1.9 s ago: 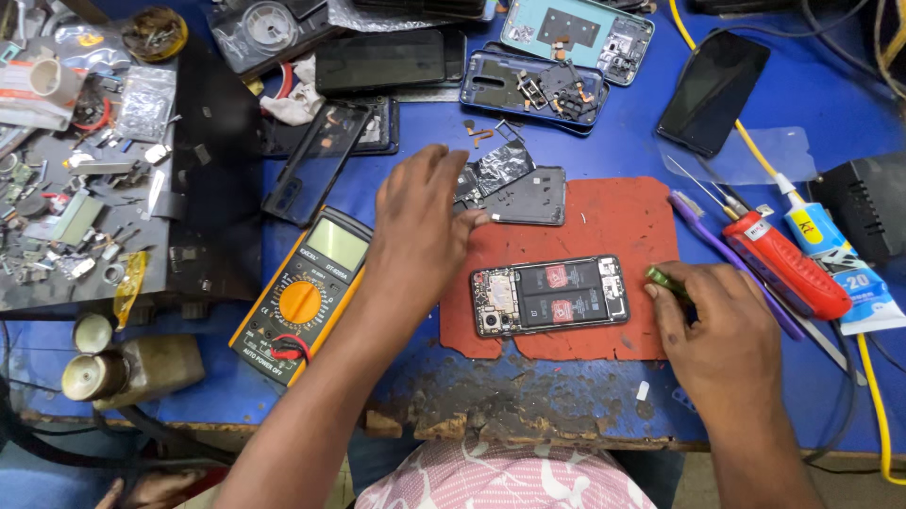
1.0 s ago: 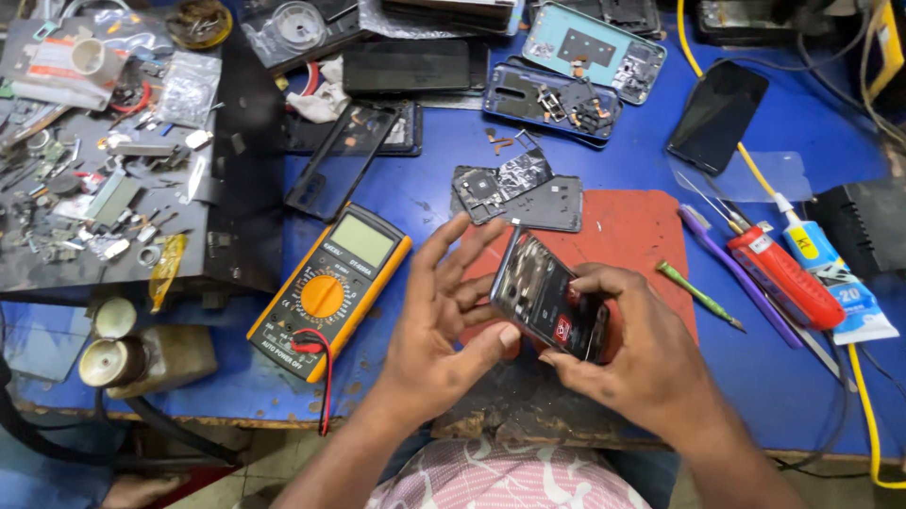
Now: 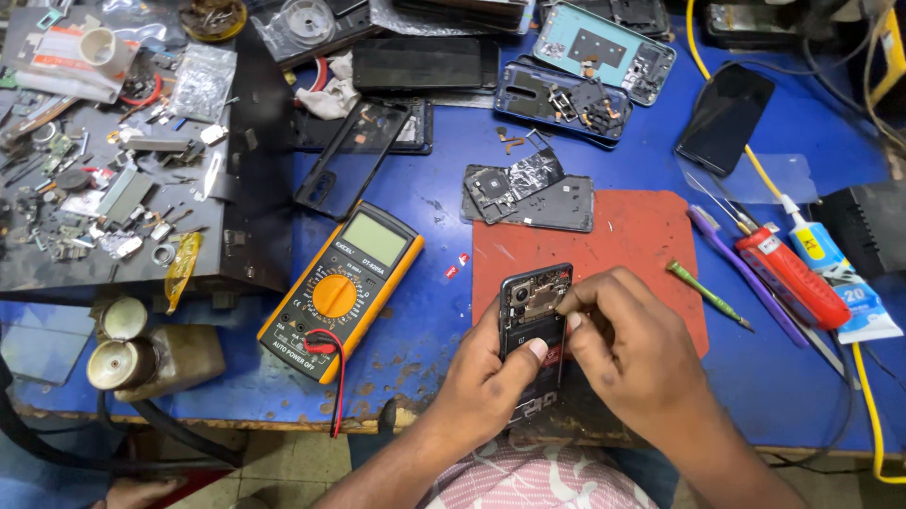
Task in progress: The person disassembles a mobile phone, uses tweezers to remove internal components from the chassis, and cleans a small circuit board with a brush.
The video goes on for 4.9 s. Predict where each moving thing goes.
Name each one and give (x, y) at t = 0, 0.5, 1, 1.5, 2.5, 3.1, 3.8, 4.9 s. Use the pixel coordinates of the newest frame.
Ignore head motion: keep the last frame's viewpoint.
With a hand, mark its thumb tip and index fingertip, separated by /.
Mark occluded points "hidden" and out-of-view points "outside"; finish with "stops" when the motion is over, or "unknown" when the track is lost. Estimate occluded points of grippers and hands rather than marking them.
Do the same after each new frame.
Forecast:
opened phone chassis with battery: (535, 345) (518, 336) (525, 340) (537, 352) (540, 360) (541, 358) (543, 361) (529, 359)
small circuit board: (537, 294) (514, 280) (525, 288) (544, 302) (545, 310) (550, 305) (553, 306) (533, 305)
copper-backed camera module: (520, 293) (493, 273) (507, 282) (530, 300) (537, 305) (538, 301) (539, 300) (510, 298)
left hand: (535, 343)/(544, 302) (505, 312)/(533, 285) (494, 306)/(543, 298) (511, 324)/(551, 304) (517, 328)/(555, 313) (509, 322)/(554, 312) (517, 323)/(558, 311) (537, 325)/(548, 317)
right hand: (577, 322)/(576, 307) (592, 330)/(591, 315) (584, 338)/(574, 322) (573, 329)/(570, 313) (568, 328)/(567, 320) (565, 335)/(561, 323) (570, 339)/(570, 330) (573, 369)/(559, 343)

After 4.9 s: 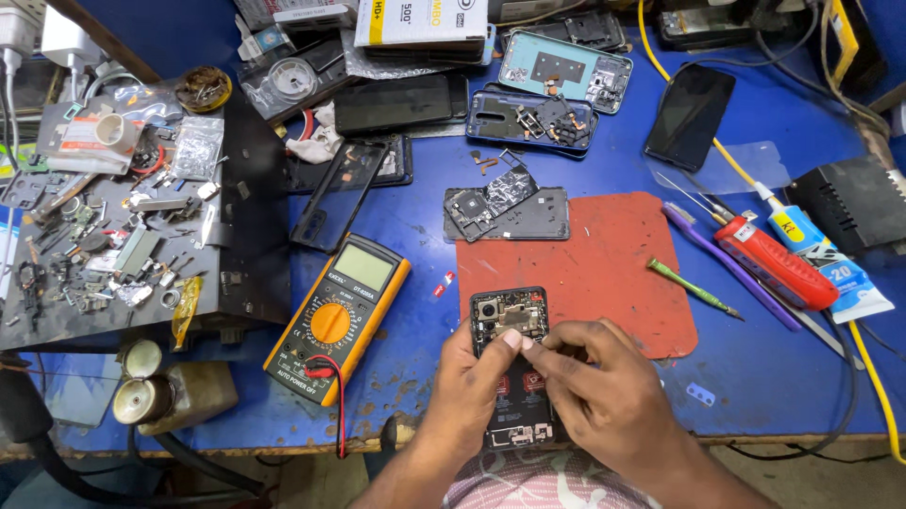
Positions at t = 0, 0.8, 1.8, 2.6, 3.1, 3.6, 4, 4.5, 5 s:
opened phone chassis with battery: (514, 368) (507, 367) (485, 364) (488, 363) (488, 365) (490, 367) stops
metal tweezers: (818, 331) (799, 293) (638, 316) (605, 318) (609, 321) (614, 323) (619, 327) (599, 315) (634, 303)
small circuit board: (510, 314) (495, 321) (479, 313) (484, 314) (484, 315) (486, 317) (488, 323) (491, 323) (495, 319)
copper-backed camera module: (487, 310) (474, 317) (456, 308) (462, 311) (462, 312) (463, 314) (469, 320) (471, 320) (476, 314)
left hand: (513, 333)/(524, 324) (507, 337)/(516, 321) (487, 330)/(501, 317) (494, 332)/(508, 321) (494, 335)/(506, 321) (496, 338)/(506, 327) (501, 342)/(510, 332) (504, 342)/(513, 332) (505, 341)/(514, 321)
right hand: (548, 371)/(530, 347) (817, 311)/(817, 293) (619, 337)/(611, 327) (582, 320)/(579, 309) (576, 326)/(579, 314) (582, 337)/(589, 320) (579, 339)/(583, 325) (578, 331)/(579, 323) (607, 323)/(614, 299)

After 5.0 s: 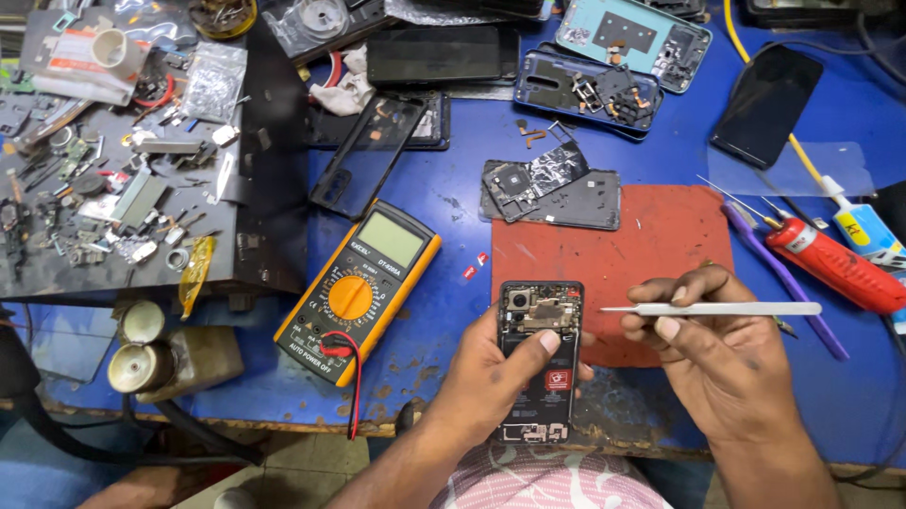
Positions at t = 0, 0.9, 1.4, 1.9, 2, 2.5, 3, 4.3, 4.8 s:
opened phone chassis with battery: (538, 362) (545, 364) (546, 366) (546, 366) (546, 366) (546, 367) (546, 364) (526, 199) (520, 201)
metal tweezers: (711, 308) (725, 302) (722, 306) (702, 270) (704, 273) (686, 267) (689, 264) (730, 270) (865, 308)
small circuit board: (541, 308) (556, 310) (559, 313) (560, 313) (561, 314) (555, 314) (555, 308) (637, 332) (638, 321)
copper-backed camera module: (520, 300) (533, 301) (537, 304) (537, 305) (539, 306) (533, 314) (534, 293) (614, 326) (616, 313)
left hand: (552, 334)/(561, 311) (559, 348)/(569, 311) (559, 350)/(569, 313) (559, 351)/(573, 317) (559, 351)/(574, 316) (560, 352)/(572, 312) (558, 350)/(567, 302) (535, 190)/(500, 143) (588, 273)/(587, 226)
right hand: (670, 325)/(681, 300) (655, 315)/(675, 298) (649, 316)/(669, 298) (654, 303)/(661, 275) (656, 306)/(663, 280) (651, 302)/(656, 274) (623, 304)/(645, 270) (674, 299)/(691, 271) (791, 311)/(806, 296)

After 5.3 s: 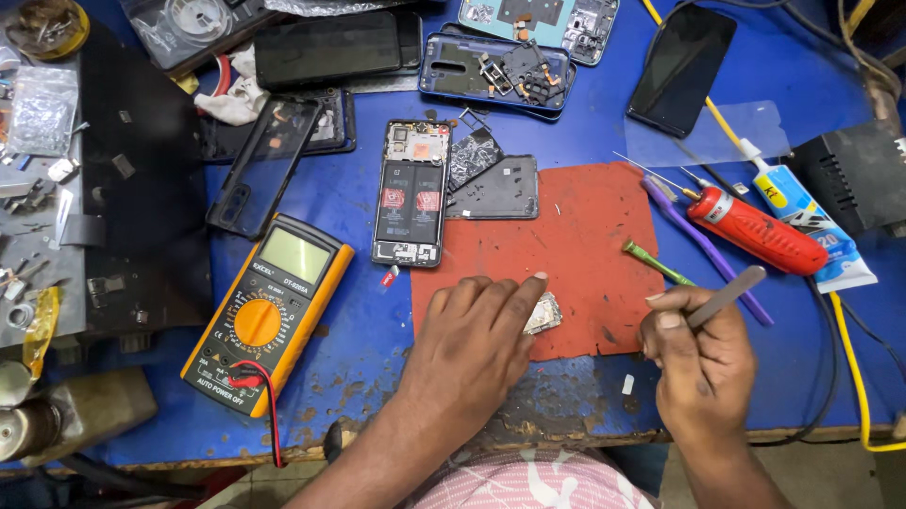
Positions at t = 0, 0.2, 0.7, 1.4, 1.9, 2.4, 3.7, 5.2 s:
metal tweezers: (712, 307) (702, 309) (686, 311) (634, 319) (665, 316) (568, 368) (588, 348) (573, 391)
small circuit board: (535, 312) (522, 312) (475, 294) (520, 322) (490, 325) stops
copper-backed camera module: hidden hidden hidden hidden (471, 336) (467, 336) hidden (486, 206)
left hand: (527, 344)/(537, 278) (512, 339)/(499, 271) (472, 315)/(482, 287) (509, 367)/(523, 329) (451, 359)/(457, 324) (470, 358)/(465, 319) (452, 310)/(459, 284) (460, 371)/(462, 334)
right hand: (665, 317)/(661, 305) (661, 317)/(657, 303) (650, 316)/(643, 305) (594, 327)/(585, 311) (655, 317)/(604, 337) (521, 357)/(520, 342) (538, 345)/(543, 336) (523, 379)/(533, 368)

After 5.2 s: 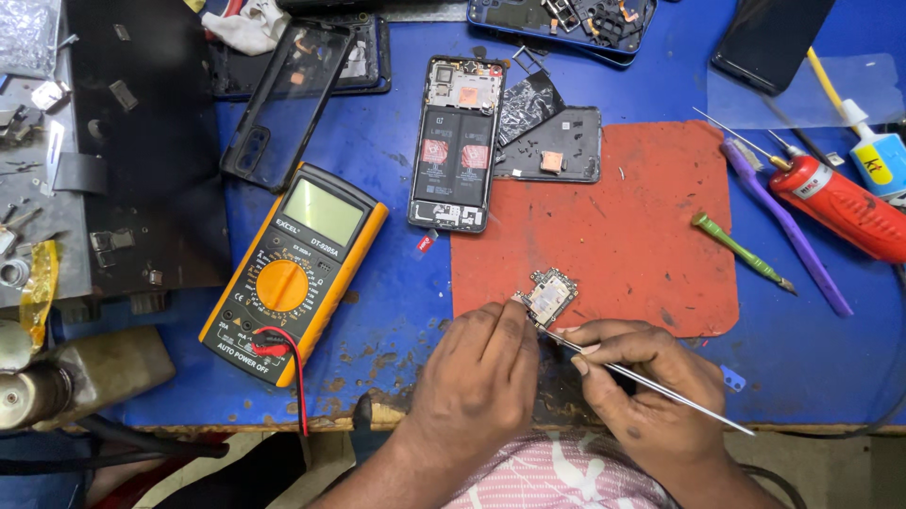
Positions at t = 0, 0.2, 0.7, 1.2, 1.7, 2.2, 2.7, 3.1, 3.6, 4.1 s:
metal tweezers: (646, 380) (648, 380) (672, 369) (682, 362) (682, 360) (680, 360) (682, 361) (684, 360) (691, 363) (696, 354)
left hand: (515, 352)/(521, 311) (522, 351)/(525, 310) (530, 303)/(526, 289) (547, 150)/(555, 133) (526, 350)/(540, 317) (539, 349)/(551, 313) (540, 338)/(547, 316) (539, 338)/(538, 323) (544, 345)/(553, 323) (590, 156)/(592, 131)
right hand: (583, 362)/(597, 352) (587, 363)/(596, 350) (605, 361)/(616, 344) (621, 357)/(633, 343) (621, 353)/(632, 337) (618, 352)/(632, 335) (620, 354)/(635, 336) (621, 353)/(636, 336) (627, 354)/(645, 337) (635, 349)/(653, 332)

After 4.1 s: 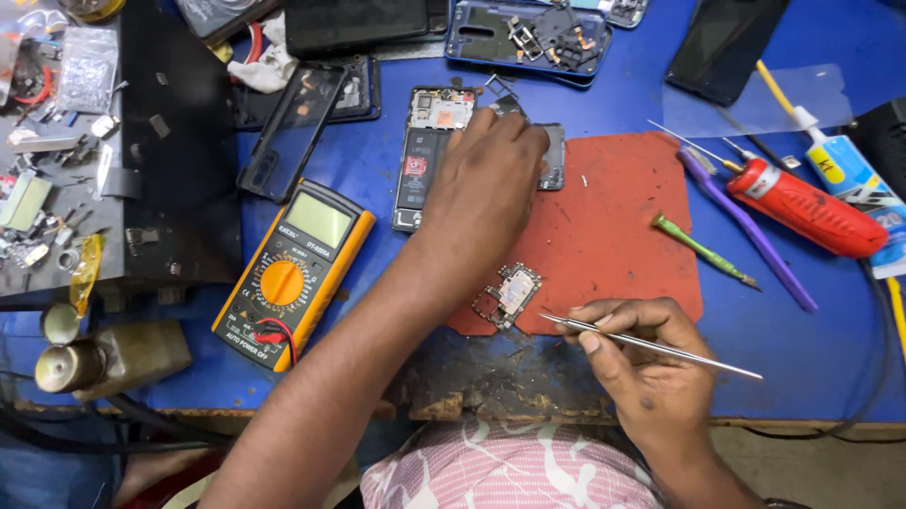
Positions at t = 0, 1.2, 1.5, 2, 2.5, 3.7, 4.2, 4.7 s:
metal tweezers: (650, 345) (656, 289) (647, 277) stops
small circuit board: (508, 296) (511, 313) (510, 301) (523, 296) (515, 295) (486, 299) stops
left hand: (542, 165)/(542, 144) (494, 343)/(486, 284) (495, 334)/(490, 270) (504, 334)/(499, 264) (518, 341)/(499, 269) outside (51, 115)/(62, 100) (194, 290)/(178, 261)
right hand: (591, 339)/(606, 322) (657, 300)/(668, 288) (642, 300)/(653, 283) (832, 271)/(852, 257) (715, 339)/(726, 316) unknown

